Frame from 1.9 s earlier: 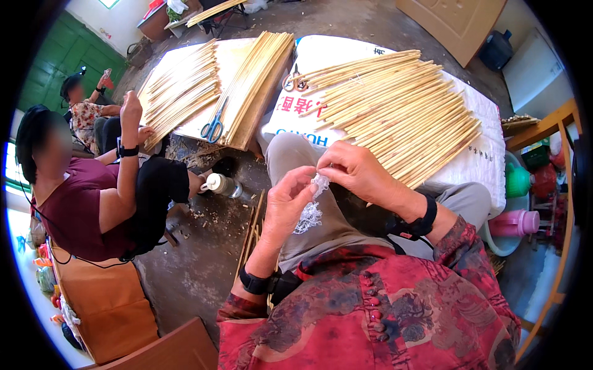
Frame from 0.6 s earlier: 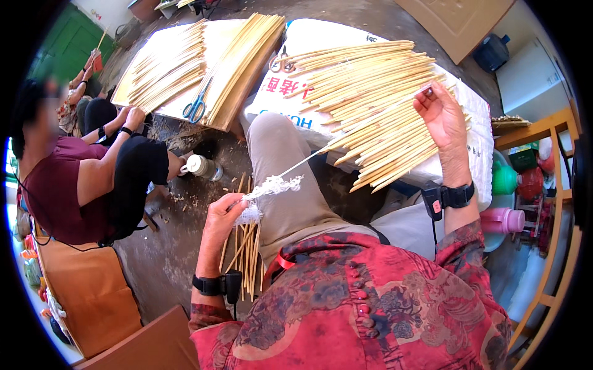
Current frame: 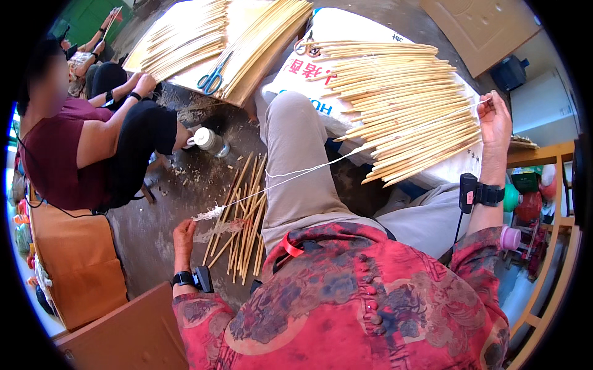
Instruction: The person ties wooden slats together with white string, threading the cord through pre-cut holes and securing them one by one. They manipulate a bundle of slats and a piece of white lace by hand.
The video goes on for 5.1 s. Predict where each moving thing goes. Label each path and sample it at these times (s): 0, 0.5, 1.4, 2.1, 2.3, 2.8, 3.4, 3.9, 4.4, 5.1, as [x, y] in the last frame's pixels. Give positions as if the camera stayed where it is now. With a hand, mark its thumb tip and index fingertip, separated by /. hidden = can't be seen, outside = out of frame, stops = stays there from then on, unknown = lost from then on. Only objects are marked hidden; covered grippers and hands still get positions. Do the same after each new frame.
tangled white string bundle: [213, 220] [237, 210] [205, 247] [224, 220] [214, 204] [223, 211] [236, 205] [233, 188] [238, 183] [245, 174]
long white string: [338, 160] [342, 170] [375, 212] [341, 219] [321, 221] [264, 229] [279, 228] [271, 227] [278, 227] [280, 225]
red and clear plastic scrap: [235, 226] [224, 236] [229, 235] hidden hidden hidden hidden [241, 221] [244, 220] hidden
left hand: [195, 222]/[194, 220] [217, 217]/[216, 215] [182, 246]/[181, 249] [206, 216]/[213, 208] [201, 206]/[207, 195] [184, 228]/[203, 225] [239, 191]/[243, 180] [235, 184]/[230, 173] [222, 183]/[224, 176] [246, 173]/[244, 158]
right hand: [494, 93]/[492, 93] [504, 96]/[506, 102] [552, 124]/[553, 125] [494, 83]/[488, 70] [305, 164]/[297, 155] [245, 203]/[242, 204] [242, 181]/[239, 177] [240, 175]/[243, 175] [251, 158]/[254, 163] [250, 161]/[247, 152]

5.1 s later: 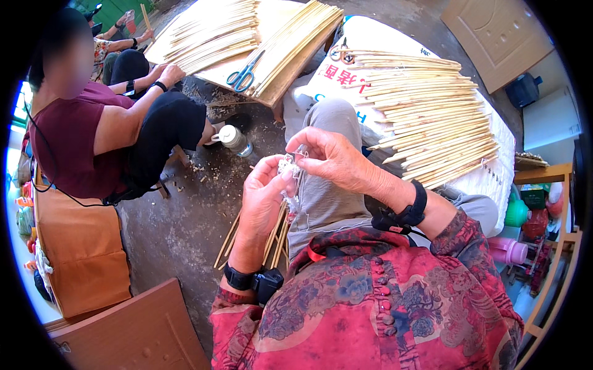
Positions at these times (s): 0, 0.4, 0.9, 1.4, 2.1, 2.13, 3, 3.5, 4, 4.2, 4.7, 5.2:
tangled white string bundle: [289, 174] [291, 173] [290, 168] [293, 165] [290, 170] [289, 171] [296, 173] [295, 168] [295, 167] [293, 173] [271, 181] [256, 187]
long white string: [320, 228] [320, 228] [321, 229] [320, 229] [321, 230] [321, 230] [322, 229] [322, 228] [322, 228] [322, 230] [327, 228] [325, 201]
left hand: [289, 173]/[287, 158] [291, 176]/[286, 159] [298, 175]/[290, 157] [288, 176]/[284, 162] [283, 174]/[281, 158] [282, 174]/[280, 157] [294, 173]/[295, 168] [297, 170]/[301, 166] [290, 170]/[293, 164] [294, 170]/[297, 166] [241, 147]/[244, 148] [209, 157]/[213, 160]
right hand: [297, 161]/[293, 153] [316, 126]/[310, 116] [302, 165]/[300, 166] [315, 147]/[312, 147] [304, 164]/[307, 176] [304, 163]/[306, 175] [319, 141]/[316, 139] [307, 165]/[309, 164] [309, 151]/[305, 147] [306, 162]/[303, 159] [334, 214]/[332, 204] [350, 204]/[350, 200]

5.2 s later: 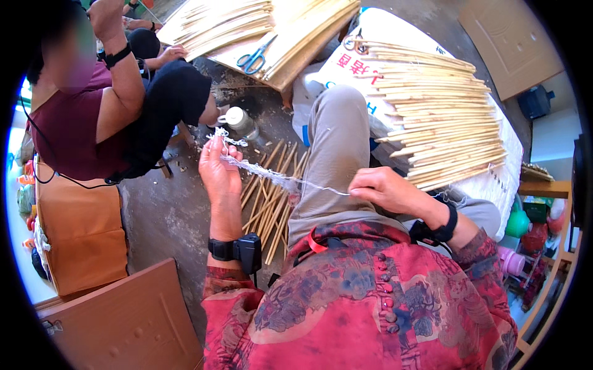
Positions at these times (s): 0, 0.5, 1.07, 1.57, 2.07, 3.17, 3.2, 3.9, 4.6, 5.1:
tangled white string bundle: [259, 170] [273, 168] [252, 190] [237, 191] [222, 191] stops
long white string: [329, 190] [351, 191] [373, 158] [281, 225] [350, 207] [371, 165] [375, 175] [390, 122] [470, 152] [518, 193]
red and clear plastic scrap: [292, 197] [294, 198] [280, 193] [253, 195] [219, 198] [219, 198] [219, 198] hidden hidden hidden
left hand: [214, 136]/[218, 140] [223, 139]/[226, 138] [204, 172]/[207, 173] [170, 212]/[167, 210] [201, 174]/[199, 174] [201, 179]/[199, 177] [202, 181]/[199, 179] [258, 134]/[261, 131] [230, 19]/[241, 24] [207, 55]/[211, 58]
right hand: [354, 195]/[355, 191] [417, 217]/[418, 216] [551, 148]/[550, 144] [572, 189]/[571, 190] [502, 95]/[497, 82] [384, 87]/[375, 98] [408, 66]/[400, 75] [481, 129]/[473, 127] [526, 235]/[523, 233] unknown

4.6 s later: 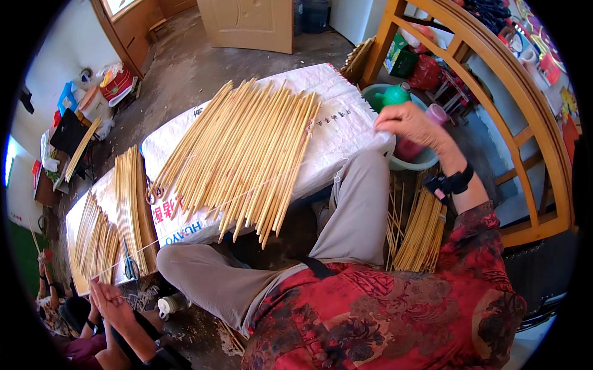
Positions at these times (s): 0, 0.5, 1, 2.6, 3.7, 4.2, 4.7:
long white string: [232, 201] [317, 135] [311, 200] [215, 278] [247, 58] [461, 130] [512, 179]
left hand: [91, 282]/[97, 278] [109, 297]/[113, 296] [131, 274]/[129, 278] [132, 219]/[131, 205] [158, 34]/[157, 50] [154, 76]/[151, 87] outside
right hand: [380, 128]/[378, 130] [447, 47]/[438, 46] [400, 59]/[385, 60] [384, 137]/[382, 134] [268, 110]/[203, 118] [535, 50]/[531, 47] unknown

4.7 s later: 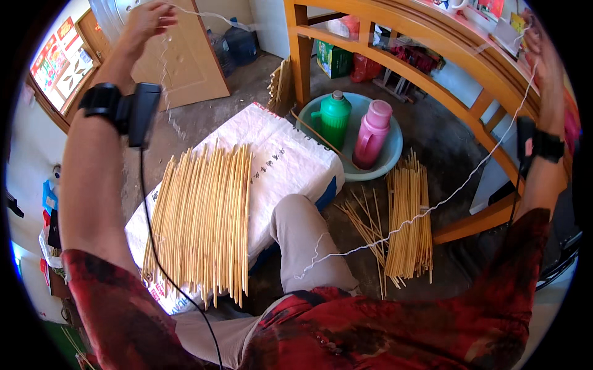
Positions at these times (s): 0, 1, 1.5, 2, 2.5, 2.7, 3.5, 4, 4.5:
long white string: [468, 180] [290, 102] [390, 155] [433, 153] [323, 167] [281, 149] hidden hidden hidden
left hand: [164, 10]/[172, 11] [257, 104]/[250, 90] [243, 115]/[245, 122] [286, 111]/[288, 116] [266, 192]/[271, 184] [227, 242]/[230, 237] outside outside outside

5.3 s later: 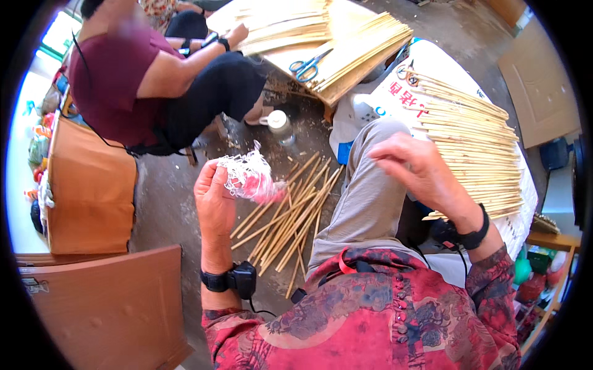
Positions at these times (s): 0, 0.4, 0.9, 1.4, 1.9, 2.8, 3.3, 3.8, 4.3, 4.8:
tangled white string bundle: [246, 175] [316, 196] [334, 205] [321, 211] [323, 195] [362, 186] [374, 196] [357, 191] [350, 179] [351, 179]
red and clear plastic scrap: [262, 190] [300, 217] [299, 223] [275, 215] [333, 164] [416, 190] [410, 211] hidden hidden hidden
left hand: [224, 168]/[230, 162] [274, 162]/[285, 151] [294, 172]/[301, 163] [285, 184]/[290, 181] [274, 195]/[275, 196] [310, 200]/[313, 191] [316, 205]/[320, 212] [330, 173]/[331, 166] [324, 165]/[323, 154] [323, 161]/[325, 155]
right hand: [385, 164]/[380, 155] [372, 167]/[361, 162] [355, 180]/[348, 178] [421, 126]/[412, 131] [458, 116]/[450, 118] [406, 173]/[402, 169] [412, 207]/[410, 200] [395, 195]/[394, 188] [349, 167]/[348, 166] [356, 161]/[355, 166]

